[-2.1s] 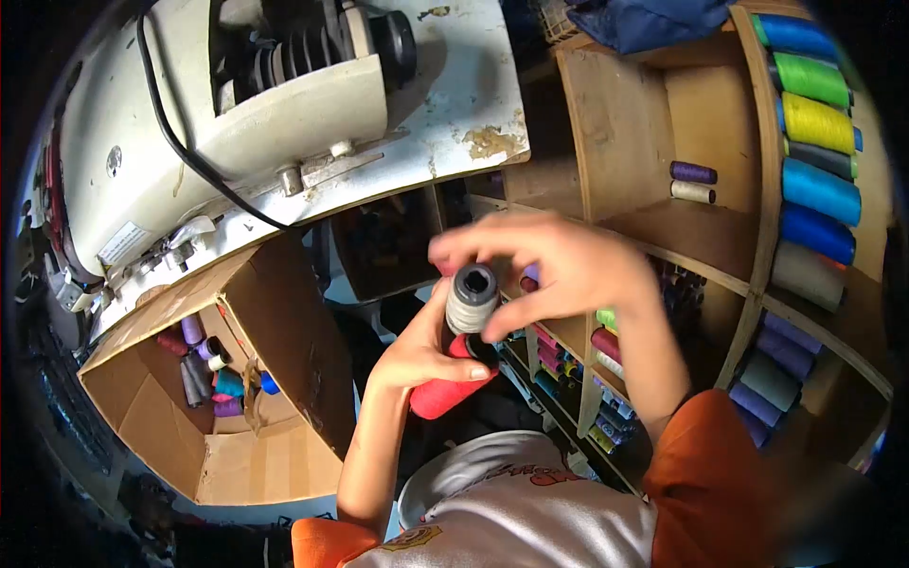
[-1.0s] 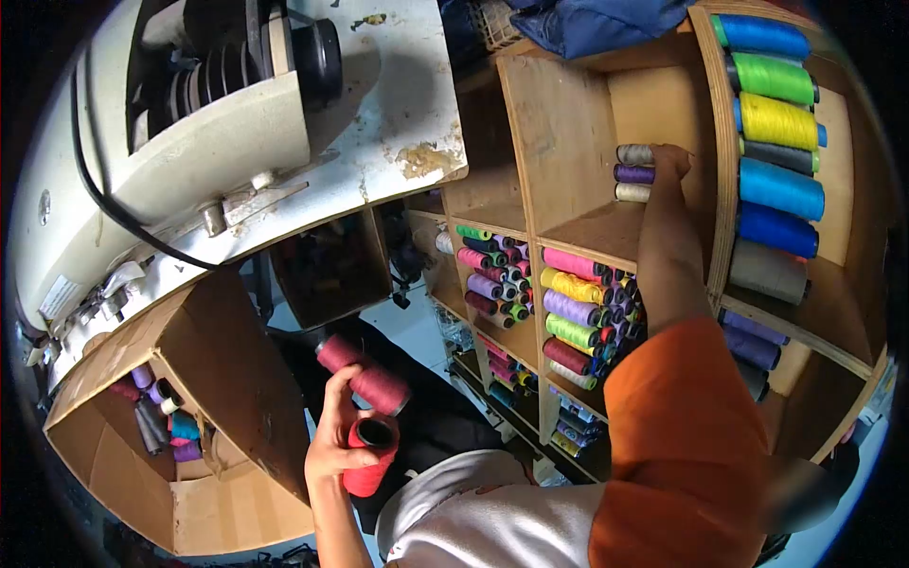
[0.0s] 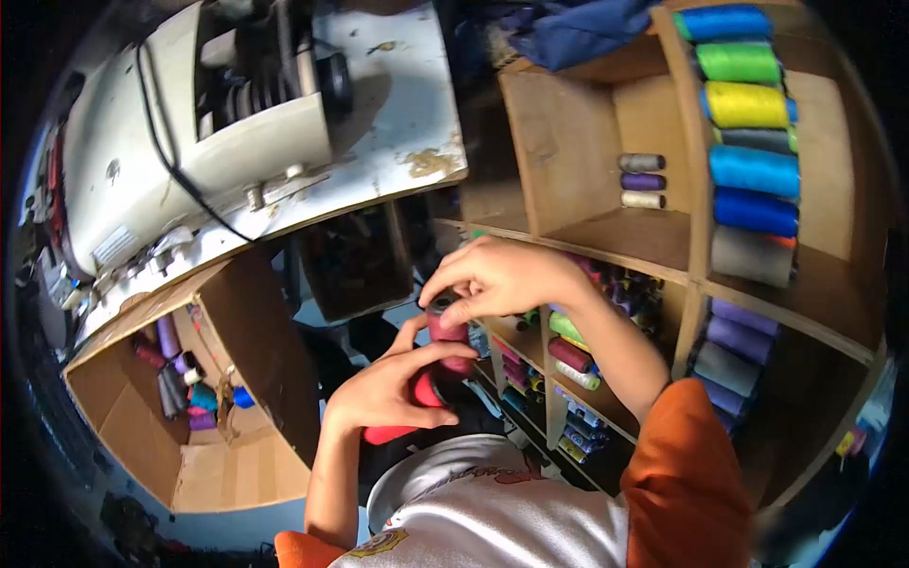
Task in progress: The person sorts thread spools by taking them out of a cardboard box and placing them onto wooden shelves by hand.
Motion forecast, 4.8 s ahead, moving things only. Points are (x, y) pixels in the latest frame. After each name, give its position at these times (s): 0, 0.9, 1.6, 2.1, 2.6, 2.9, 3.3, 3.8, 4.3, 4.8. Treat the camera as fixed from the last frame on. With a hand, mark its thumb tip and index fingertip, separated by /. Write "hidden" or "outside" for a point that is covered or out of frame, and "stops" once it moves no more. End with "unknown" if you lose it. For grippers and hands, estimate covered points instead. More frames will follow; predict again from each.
maroon thread spool: (449, 335) (637, 144) stops
bright red thread spool: (402, 415) (382, 418) (444, 240) (636, 105) (630, 124) stops
lavender thread spool: hidden hidden hidden hidden hidden hidden (148, 310) (148, 310) (183, 330) (191, 358)
left hand: (449, 424)/(472, 356) (409, 396)/(375, 334) (413, 180)/(405, 161) (452, 153)/(451, 135) (454, 158)/(456, 134) (461, 167)/(457, 135) (392, 364)/(363, 349) (170, 361)/(129, 356) (165, 352)/(140, 335) (170, 344)/(145, 321)
right hand: (452, 324)/(430, 297) (654, 137)/(661, 139) (481, 259)/(456, 221) (646, 99)/(658, 106) (639, 115)/(652, 117) (640, 99)/(657, 105) (457, 171)/(456, 155) (145, 355)/(126, 329) (168, 336)/(164, 314) (180, 363)/(188, 315)

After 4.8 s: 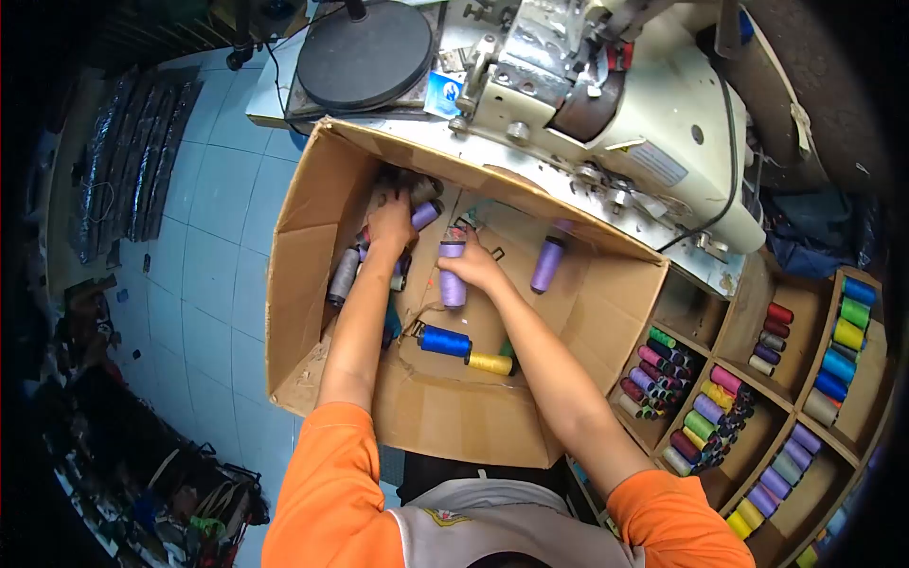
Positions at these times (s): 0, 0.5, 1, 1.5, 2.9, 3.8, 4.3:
lavender thread spool: (452, 270) (490, 290) (523, 340) (606, 389) (782, 297) (797, 302) (797, 302)
tan thread spool: (422, 192) (420, 195) (490, 281) (480, 283) (721, 354) (759, 335) (793, 309)
lavender thread spool: (423, 216) (427, 222) (483, 321) (491, 345) (715, 378) (761, 356) (748, 348)
crimson thread spool: hidden hidden (366, 348) hidden hidden (735, 378) (713, 370)
left hand: (412, 235)/(403, 192) (423, 244)/(401, 193) (441, 337)/(464, 266) (492, 367)/(446, 266) (710, 403)/(698, 359) (753, 370)/(741, 329) (730, 364)/(721, 333)
right hand: (439, 264)/(467, 230) (480, 286)/(501, 227) (536, 364)/(510, 301) (609, 405)/(591, 340) (788, 296)/(797, 294) (744, 348)/(750, 331) (797, 309)/(796, 314)

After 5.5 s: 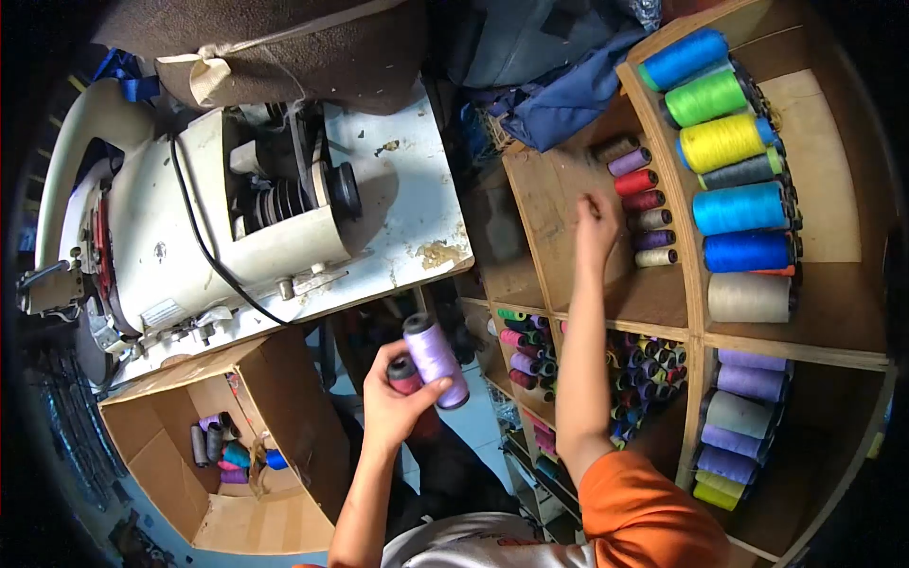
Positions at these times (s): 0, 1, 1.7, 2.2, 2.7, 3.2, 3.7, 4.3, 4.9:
lavender thread spool: (436, 361) (439, 240) (615, 149) (604, 140) (604, 140) hidden hidden hidden hidden
crimson thread spool: (415, 396) (416, 276) (426, 262) (434, 267) (607, 167) (595, 156) (573, 162) stops
royal blue thread spool: (276, 459) (276, 459) (276, 459) (276, 459) (276, 459) (276, 459) (276, 459) (261, 463) (232, 455)
left hand: (449, 382)/(422, 350) (443, 260)/(431, 236) (436, 246)/(428, 248) (433, 238)/(425, 243) (443, 226)/(437, 219) (447, 235)/(443, 215) (192, 467)/(187, 464) (218, 440)/(205, 418) (222, 434)/(209, 415)
right hand: (578, 196)/(591, 186) (476, 242)/(476, 223) (595, 154)/(613, 153) (531, 191)/(532, 187) (589, 163)/(601, 171) (578, 160)/(589, 164) (296, 444)/(295, 425) (270, 461)/(263, 444) (242, 469)/(252, 450)

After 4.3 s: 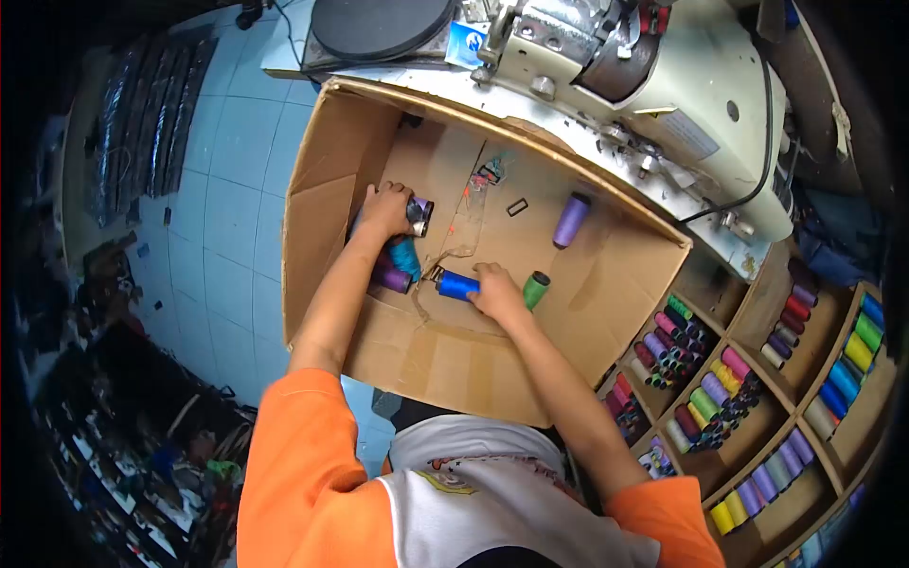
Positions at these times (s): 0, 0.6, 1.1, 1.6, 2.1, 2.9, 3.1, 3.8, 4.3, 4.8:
royal blue thread spool: (457, 285) (460, 264) (756, 337) (802, 273) stops
lavender thread spool: (418, 210) (433, 210) (553, 255) (705, 384) (723, 357) (799, 327) (804, 285) (796, 262) stops
dark gray thread spool: (412, 214) (418, 220) (517, 264) (693, 388) (714, 365) (747, 339) (718, 328) (726, 323) (795, 297) (792, 254)
left hand: (409, 228)/(409, 196) (417, 225)/(423, 196) (566, 288)/(552, 234) (722, 406)/(711, 363) (746, 376)/(732, 337) (771, 351)/(769, 329) (745, 341)/(742, 320) (756, 335)/(752, 312) (760, 344)/(751, 298) (705, 335)/(685, 284)
right hand: (474, 290)/(478, 268) (467, 287)/(483, 272) (781, 372)/(786, 349) (809, 274)/(820, 279) (813, 271)/(824, 282) (803, 348)/(804, 339) (809, 288)/(813, 288) (792, 294)/(794, 290) (805, 320)/(809, 313) (806, 259)/(807, 266)

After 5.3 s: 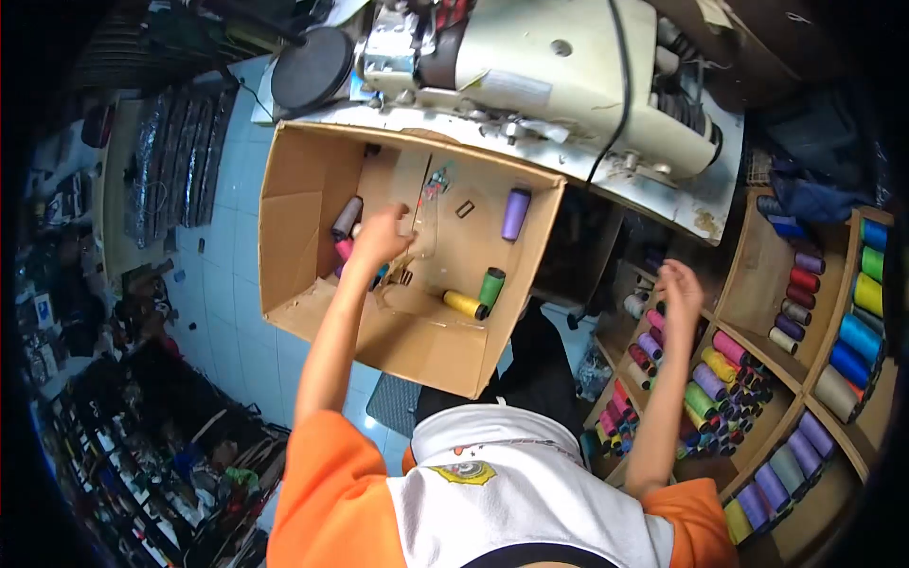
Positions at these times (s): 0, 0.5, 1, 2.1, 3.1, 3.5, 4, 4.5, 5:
yellow thread spool: (464, 304) (469, 302) (357, 217) (343, 218) (581, 339) (689, 357) (700, 300) (672, 303) (724, 316)
green thread spool: (490, 288) (490, 288) hidden (485, 229) (615, 348) (683, 355) (796, 286) (807, 260) (800, 258)
cream thread spool: (373, 235) (373, 235) hidden (375, 245) (553, 372) (644, 376) (668, 339) (651, 346) (678, 347)
light purple thread spool: (516, 214) (516, 214) (516, 214) hidden (584, 294) (659, 308) (669, 299) (666, 306) (694, 310)
left hand: (411, 233)/(405, 211) (463, 313)/(475, 297) (368, 238)/(363, 221) (374, 237)/(378, 223) (535, 341)/(573, 309) (635, 369)/(664, 342) (662, 336)/(669, 309) (642, 349)/(647, 328) (662, 345)/(671, 312)
right hand: (666, 268)/(665, 262) (532, 320)/(532, 316) (475, 263)/(492, 253) (513, 193)/(521, 186) (663, 313)/(658, 295) (664, 386)/(692, 352) (791, 271)/(795, 282) (792, 247)/(794, 260) (754, 253)/(757, 248)

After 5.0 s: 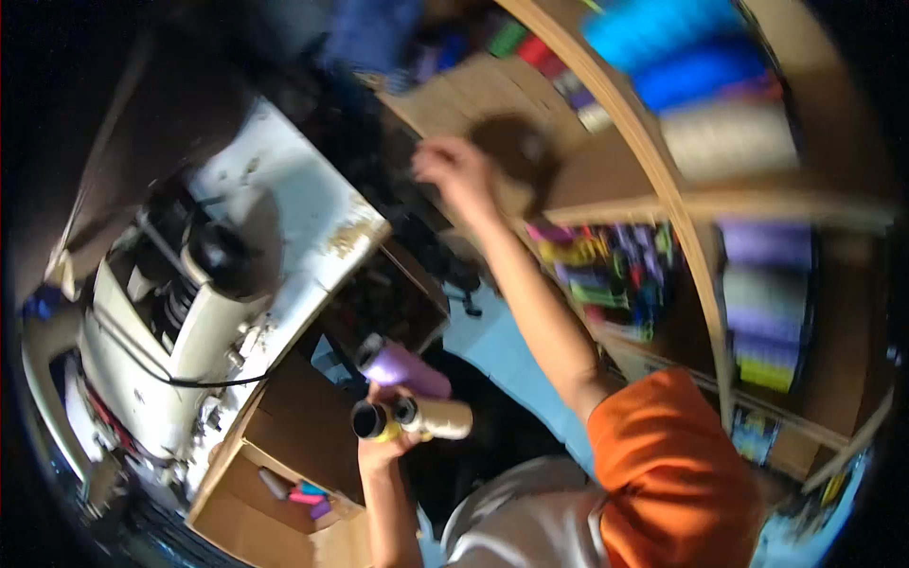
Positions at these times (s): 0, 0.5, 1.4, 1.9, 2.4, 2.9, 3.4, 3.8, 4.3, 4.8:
yellow thread spool: (376, 423) (428, 507) (503, 554) (586, 519) (604, 509) (566, 505) (568, 484) (641, 452) (667, 383) (655, 374)
cream thread spool: (435, 417) (470, 500) (647, 354) stops
light purple thread spool: (405, 369) (432, 460) (521, 532) (596, 485) (637, 383) (657, 374) (651, 365) stops
left hand: (413, 445)/(398, 392) (462, 514)/(443, 470) (527, 555)/(512, 530) (603, 526)/(602, 498) (620, 515)/(624, 480) (591, 507)/(583, 472) (591, 488)/(587, 456) (629, 460)/(620, 438) (583, 467)/(562, 438) (516, 497)/(510, 481)
right hand: (423, 161)/(421, 148) (466, 514)/(472, 479) (637, 356)/(648, 355) (609, 499)/(596, 478) (636, 400)/(636, 392) (667, 377)/(671, 374) (618, 394)/(634, 381) (652, 467)/(647, 452) (665, 386)/(674, 376) (655, 377)/(666, 373)

